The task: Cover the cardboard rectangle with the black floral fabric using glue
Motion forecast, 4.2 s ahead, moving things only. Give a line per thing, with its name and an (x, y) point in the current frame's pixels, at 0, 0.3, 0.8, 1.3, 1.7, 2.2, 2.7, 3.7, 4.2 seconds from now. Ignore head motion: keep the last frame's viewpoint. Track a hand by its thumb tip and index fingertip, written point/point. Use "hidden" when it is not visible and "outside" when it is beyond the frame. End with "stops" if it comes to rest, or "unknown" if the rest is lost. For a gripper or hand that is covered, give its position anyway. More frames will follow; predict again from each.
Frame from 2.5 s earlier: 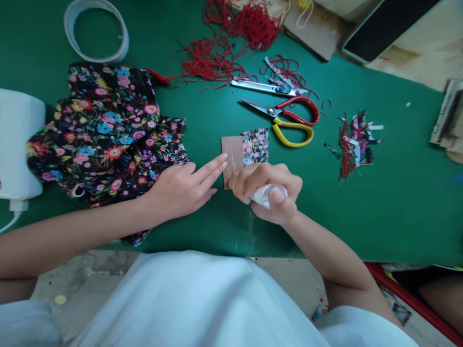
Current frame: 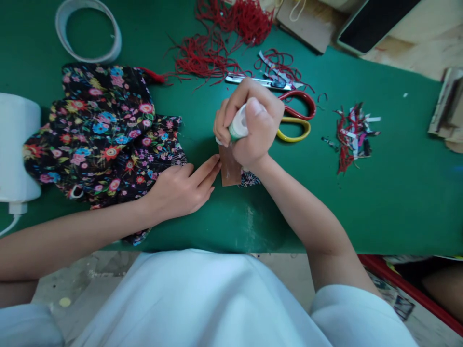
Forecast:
green and white glue tube: (239, 125) (243, 147) (252, 198) (242, 212) (334, 200) (435, 96) (394, 59) stops
brown cardboard rectangle: (229, 164) (228, 171) (230, 157) (236, 156) (240, 159) (245, 160) (244, 158) (241, 158) (244, 159)
left hand: (210, 182)/(220, 164) (207, 177)/(212, 151) (207, 179)/(219, 154) (208, 178)/(219, 154) (208, 179)/(218, 153) (209, 179)/(218, 153) (210, 179)/(218, 154) (210, 179)/(219, 151) (210, 179)/(223, 151)
right hand: (260, 83)/(231, 124) (242, 129)/(230, 145) (247, 199)/(239, 202) (211, 223)/(224, 195) (386, 201)/(316, 186) (360, 98)/(370, 108) (343, 74)/(370, 66) (225, 183)/(237, 183) (230, 182)/(238, 182)

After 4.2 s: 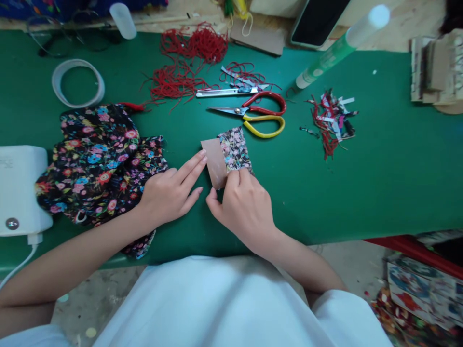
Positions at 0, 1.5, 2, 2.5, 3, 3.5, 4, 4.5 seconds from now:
brown cardboard rectangle: (215, 163) (260, 165) (290, 159) (267, 157) (232, 156) (231, 152) stops
small black floral fabric piece: (234, 151) (259, 152) (252, 162) (228, 160) (221, 164) stops
left hand: (199, 186)/(206, 158) (234, 180)/(250, 153) (232, 187)/(245, 175) (209, 189)/(220, 175) (206, 185)/(215, 174) stops
right hand: (218, 186)/(226, 185) (257, 175)/(257, 175) (285, 167)/(295, 176) (262, 163)/(270, 167) (234, 164)/(244, 172) (236, 164)/(243, 173) stops

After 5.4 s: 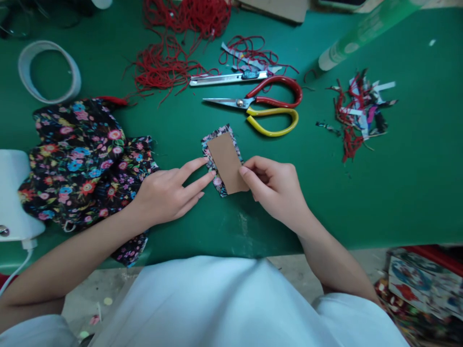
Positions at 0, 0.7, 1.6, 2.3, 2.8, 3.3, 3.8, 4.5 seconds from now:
left hand: (199, 187)/(212, 173) (200, 188)/(212, 173) (200, 188)/(211, 172) (200, 190)/(218, 175) (199, 190)/(218, 175) (200, 190)/(216, 174) (200, 191)/(215, 177) (206, 204)/(222, 196)
right hand: (241, 168)/(242, 181) (240, 168)/(241, 178) (238, 169)/(238, 179) (237, 170)/(239, 177) (241, 171)/(243, 177) (254, 164)/(251, 171) (236, 185)/(241, 177) (232, 184)/(234, 171)

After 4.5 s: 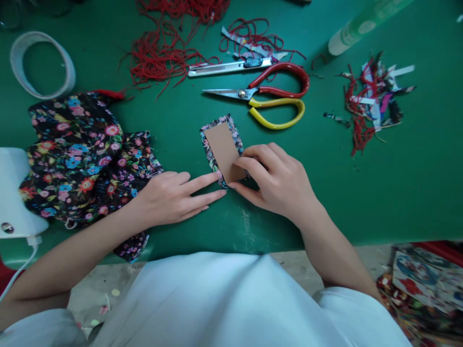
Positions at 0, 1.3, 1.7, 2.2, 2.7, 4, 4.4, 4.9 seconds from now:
brown cardboard rectangle: (225, 152) (223, 151) (223, 153) (227, 156) (231, 160) (229, 158) (229, 155) (228, 155)
small black floral fabric piece: (222, 154) (223, 153) (224, 155) (227, 157) (231, 158) (230, 156) stops
left hand: (207, 200)/(223, 192) (207, 177)/(205, 137) (207, 178)/(206, 136) (208, 167)/(210, 135) (224, 169)/(239, 149) (228, 184)/(241, 151) (228, 183)/(242, 157) (226, 184)/(243, 159)
right hand: (234, 179)/(236, 166) (228, 201)/(216, 175) (229, 201)/(217, 177) (245, 191)/(240, 185) (239, 184)/(238, 187) (235, 190)/(235, 189) (232, 196)/(235, 191) (231, 195)/(235, 191)

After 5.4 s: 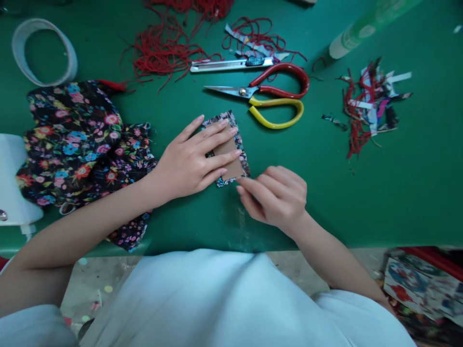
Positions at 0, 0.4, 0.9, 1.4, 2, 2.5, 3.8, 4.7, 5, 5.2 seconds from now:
brown cardboard rectangle: (226, 151) (224, 151) (222, 148) (221, 149) (220, 165) (217, 195) (213, 186) (218, 173) (216, 178) (216, 181)
small black floral fabric piece: (227, 150) (225, 151) (222, 150) (221, 153) (221, 163) (215, 193) (212, 183) (219, 170) (217, 175) (217, 178)
left hand: (227, 170)/(240, 154) (226, 171)/(234, 117) (219, 149)/(205, 131) (213, 144)/(210, 129) (222, 149)/(210, 126) (220, 177)/(199, 182) (220, 167)/(197, 175) (218, 159)/(206, 169) (217, 163)/(203, 173) (217, 168)/(199, 175)
right hand: (237, 184)/(239, 183) (238, 154)/(245, 152) (226, 132)/(231, 136) (230, 127)/(230, 131) (222, 151)/(229, 140) (212, 177)/(231, 183) (216, 165)/(235, 174) (217, 158)/(233, 173) (215, 164)/(235, 179) (214, 169)/(235, 182)

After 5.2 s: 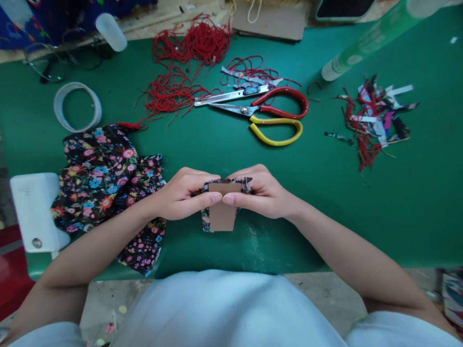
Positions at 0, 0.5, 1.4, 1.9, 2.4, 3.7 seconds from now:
brown cardboard rectangle: (224, 207) (223, 205) (227, 194) (225, 196) (227, 196) (227, 181)
small black floral fabric piece: (224, 204) (224, 201) (227, 190) (226, 193) (228, 191) (228, 177)
right hand: (221, 199)/(242, 206) (224, 197)/(237, 205) (223, 190)/(234, 201) (222, 199)/(232, 205) (223, 196)/(242, 204) (225, 191)/(232, 198)

